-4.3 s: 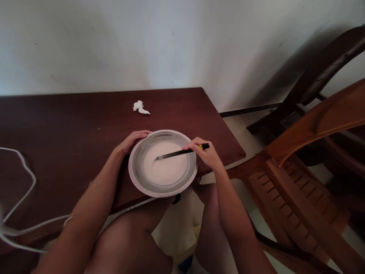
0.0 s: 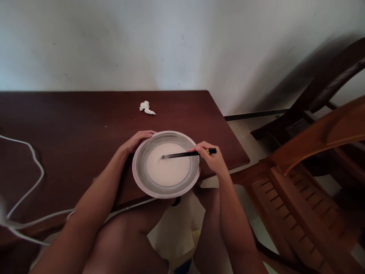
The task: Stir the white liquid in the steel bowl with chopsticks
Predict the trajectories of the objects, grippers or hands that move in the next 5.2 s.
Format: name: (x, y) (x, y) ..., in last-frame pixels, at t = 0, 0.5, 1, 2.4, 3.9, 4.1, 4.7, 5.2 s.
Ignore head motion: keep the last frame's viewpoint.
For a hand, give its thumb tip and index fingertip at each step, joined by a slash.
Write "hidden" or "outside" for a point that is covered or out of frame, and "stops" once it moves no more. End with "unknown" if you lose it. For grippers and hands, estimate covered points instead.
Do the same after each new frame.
pair of black chopsticks with gold bands: (189, 154) (204, 156) (190, 161) (190, 162) (193, 153) (197, 160) (200, 154) (199, 161)
right hand: (199, 147)/(194, 153) (209, 142)/(203, 152) (201, 148)/(197, 155) (200, 150)/(197, 154) (201, 148)/(197, 151) (204, 145)/(200, 152) (206, 142)/(202, 150) (205, 146)/(202, 156)

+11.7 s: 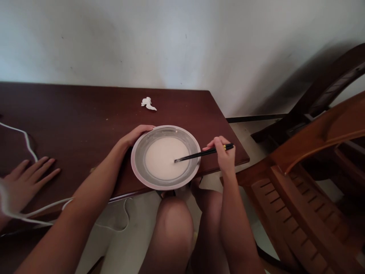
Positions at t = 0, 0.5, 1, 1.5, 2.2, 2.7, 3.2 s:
pair of black chopsticks with gold bands: (204, 154) (189, 155) (199, 148) (197, 155) (195, 155) (193, 148) (200, 148)
right hand: (213, 135)/(206, 147) (198, 144)/(194, 150) (207, 138)/(201, 147) (206, 139)/(200, 151) (204, 140)/(199, 148) (201, 141)/(196, 149) (206, 137)/(200, 146)

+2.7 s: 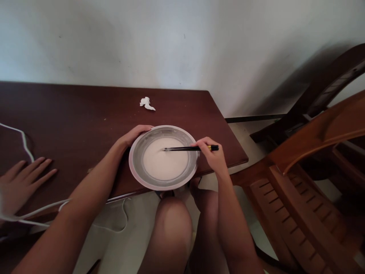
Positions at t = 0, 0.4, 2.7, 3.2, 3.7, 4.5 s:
pair of black chopsticks with gold bands: (192, 148) (198, 149) (192, 147) (201, 152) (185, 154) (187, 149)
right hand: (199, 141)/(194, 150) (204, 138)/(199, 147) (200, 138)/(196, 146) (208, 135)/(203, 146) (195, 142)/(191, 150) (196, 140)/(191, 149)

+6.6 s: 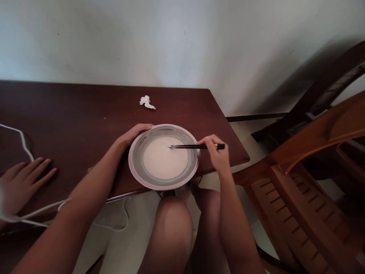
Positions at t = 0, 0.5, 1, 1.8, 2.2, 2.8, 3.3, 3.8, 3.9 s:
pair of black chopsticks with gold bands: (197, 147) (198, 154) (185, 152) (190, 148) (195, 146) (187, 155) (192, 146) (203, 147) (194, 153)
right hand: (204, 137)/(198, 146) (206, 137)/(199, 148) (194, 143)/(190, 150) (197, 142)/(192, 148) (200, 139)/(195, 147) (196, 143)/(192, 150) (200, 139)/(195, 146) (209, 134)/(204, 143) (203, 138)/(198, 146)

